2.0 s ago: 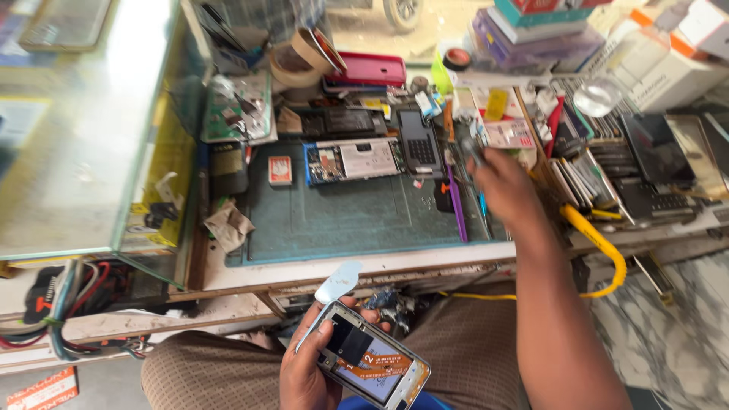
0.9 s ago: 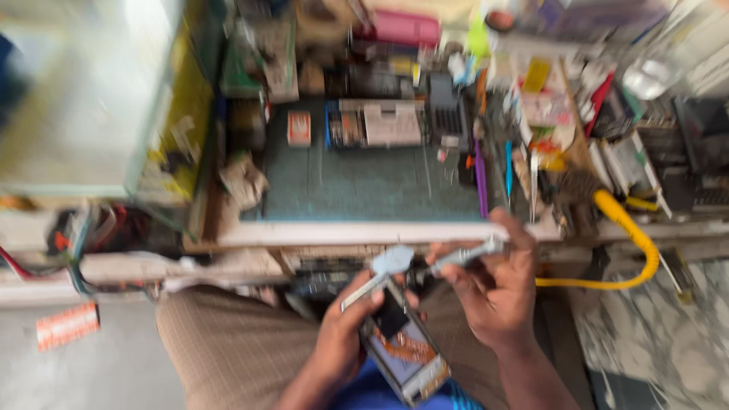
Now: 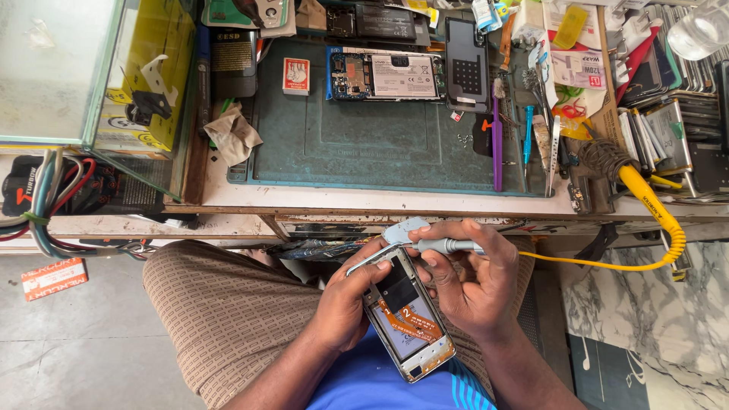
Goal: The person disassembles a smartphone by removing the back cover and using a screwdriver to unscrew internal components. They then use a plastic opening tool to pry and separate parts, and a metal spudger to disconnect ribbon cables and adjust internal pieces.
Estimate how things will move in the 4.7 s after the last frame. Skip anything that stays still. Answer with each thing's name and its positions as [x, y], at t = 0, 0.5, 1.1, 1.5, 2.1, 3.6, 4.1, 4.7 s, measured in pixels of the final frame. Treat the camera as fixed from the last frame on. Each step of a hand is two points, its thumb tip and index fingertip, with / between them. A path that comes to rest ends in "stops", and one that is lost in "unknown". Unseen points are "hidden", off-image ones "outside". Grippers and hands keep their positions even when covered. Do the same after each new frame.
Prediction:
opened smartphone with orange ribbon cables: [407, 315] [396, 307] [375, 266] [376, 258] [362, 249] [359, 269] [349, 282] [333, 276]
grey precision screwdriver: [447, 246] [420, 237] [393, 179] [393, 172] [367, 151] [419, 177] [411, 193] [386, 181]
light blue flat opening tool: [404, 230] [395, 217] [380, 175] [378, 172] [364, 165] [367, 183] [359, 190] [344, 181]
left hand: [385, 265]/[411, 242] [375, 253]/[400, 228] [354, 210]/[384, 198] [355, 202]/[387, 197] [345, 196]/[370, 196] [336, 211]/[375, 207] [319, 221]/[365, 213] [303, 211]/[352, 207]
right hand: [430, 254]/[469, 220] [407, 253]/[433, 220] [381, 196]/[398, 152] [383, 189]/[397, 145] [364, 171]/[375, 122] [409, 187]/[456, 142] [397, 200]/[444, 149] [369, 190]/[416, 132]

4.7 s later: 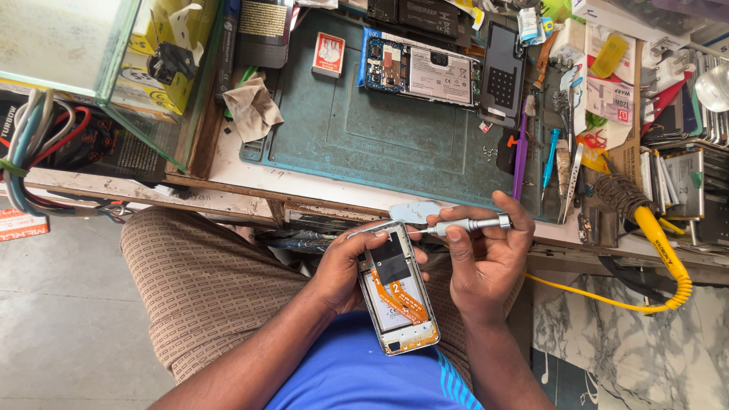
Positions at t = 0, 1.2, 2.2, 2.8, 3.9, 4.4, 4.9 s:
opened smartphone with orange ribbon cables: [398, 289] [380, 293] [363, 287] [374, 286] [380, 282] [335, 305] [289, 336]
grey precision screwdriver: [465, 225] [446, 223] [279, 135] hidden [563, 142] [691, 64] outside
light blue flat opening tool: [415, 212] [408, 205] [405, 173] [416, 168] [421, 163] [366, 143] [328, 144]
left hand: [380, 234]/[414, 233] [284, 197]/[412, 222] [263, 168]/[393, 196] [273, 165]/[394, 188] [301, 151]/[422, 203] [215, 155]/[373, 204] [165, 172]/[331, 221]
right hand: [450, 231]/[495, 193] [435, 238]/[483, 190] [341, 227]/[391, 172] [340, 232]/[362, 152] [485, 194]/[491, 143] [553, 166]/[584, 76] [632, 13]/outside

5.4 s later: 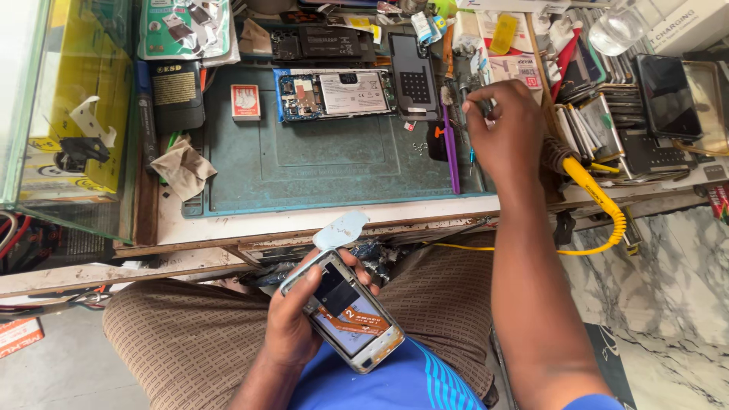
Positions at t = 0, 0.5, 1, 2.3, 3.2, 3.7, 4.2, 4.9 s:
opened smartphone with orange ribbon cables: [345, 312] [342, 326] [346, 326] [289, 307] [273, 280] [265, 284] [256, 290] [158, 271]
grey precision screwdriver: [465, 102] outside stops
light blue flat opening tool: [342, 230] [375, 251] [396, 261] [301, 202] [300, 170] [290, 169] [277, 170] [165, 117]
left hand: [310, 269]/[351, 260] [344, 277]/[363, 269] [377, 306]/[340, 235] [280, 290]/[264, 254] [290, 271]/[298, 239] [279, 271]/[285, 235] [198, 260]/[263, 224] [69, 215]/[175, 184]
right hand: [463, 110]/[469, 104] [380, 249]/[369, 231] [393, 272]/[380, 242] [346, 338]/[350, 308] [326, 302]/[333, 288] [311, 298]/[321, 285] [307, 294]/[317, 289] [246, 393]/[230, 311]

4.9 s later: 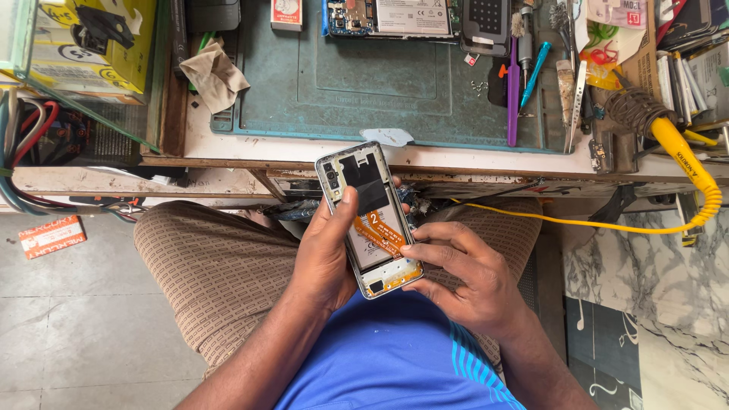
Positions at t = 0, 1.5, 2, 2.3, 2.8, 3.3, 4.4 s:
opened smartphone with orange ribbon cables: [369, 221] [384, 172] [380, 176] [374, 174] [365, 178] [357, 190] [381, 172]
left hand: [343, 189]/[375, 172] [369, 174]/[366, 110] [383, 215]/[364, 113] [369, 199]/[366, 117] [346, 225]/[383, 117] [281, 164]/[384, 142] [368, 131]/[375, 114]
right hand: [405, 291]/[404, 248] [457, 234]/[448, 187] [456, 232]/[447, 182] [450, 231]/[444, 176] [428, 262]/[431, 205] [406, 277]/[412, 224] [446, 244]/[437, 195]

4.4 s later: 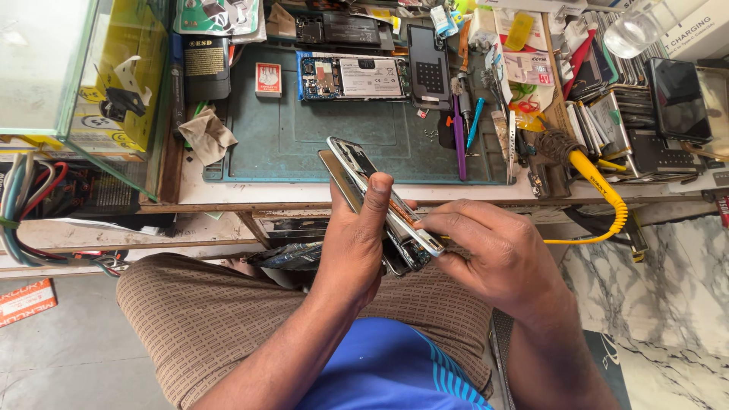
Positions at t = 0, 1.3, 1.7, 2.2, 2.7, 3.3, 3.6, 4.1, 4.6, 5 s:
opened smartphone with orange ribbon cables: [385, 207] [379, 205] [380, 204] [379, 204] [372, 207] [359, 199] [356, 211] [340, 237] [332, 240] [338, 248]
left hand: [378, 180]/[375, 169] [364, 173]/[370, 166] [365, 172]/[364, 159] [364, 178]/[365, 163] [364, 176]/[357, 162] [344, 168]/[348, 163] [352, 199]/[353, 169] [324, 266]/[355, 190] [309, 261]/[352, 197] [321, 302]/[329, 175]
right hand: [435, 255]/[425, 219] [422, 258]/[409, 215] [418, 255]/[414, 214] [421, 265]/[403, 221] [426, 262]/[405, 222] [410, 243]/[392, 210] [409, 268]/[389, 234] [384, 299]/[386, 260] [377, 293]/[362, 270] [379, 310]/[393, 273]

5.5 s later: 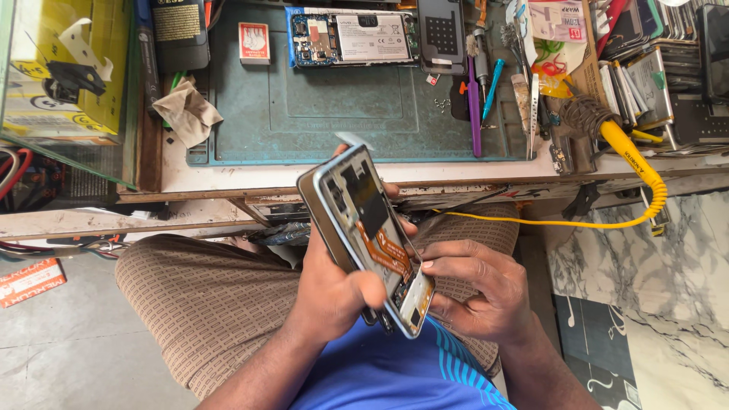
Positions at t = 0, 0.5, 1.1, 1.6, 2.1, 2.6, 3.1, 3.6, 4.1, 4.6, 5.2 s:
opened smartphone with orange ribbon cables: [370, 240] [370, 230] [376, 218] [372, 203] [365, 202] [366, 196] [321, 148] [268, 139] [264, 132] [269, 130] [260, 138]
thin metal spudger: hidden hidden hidden hidden hidden hidden hidden hidden outside [493, 229] [452, 294]
left hand: [370, 297]/[356, 169] [380, 274]/[383, 187] [411, 284]/[365, 148] [419, 266]/[354, 131] [407, 265]/[343, 130] [408, 247]/[343, 127] [375, 170]/[286, 95] [323, 152]/[242, 90] [321, 152]/[235, 77] [331, 151]/[235, 78] [333, 171]/[219, 72]
right hand: [417, 301]/[430, 264] [421, 290]/[431, 255] [444, 276]/[440, 234] [449, 249]/[445, 215] [437, 245]/[441, 210] [441, 226]/[442, 197] [539, 87]/[534, 75] [507, 66]/[529, 62] outside [441, 203]/[455, 193] [396, 219]/[404, 209]

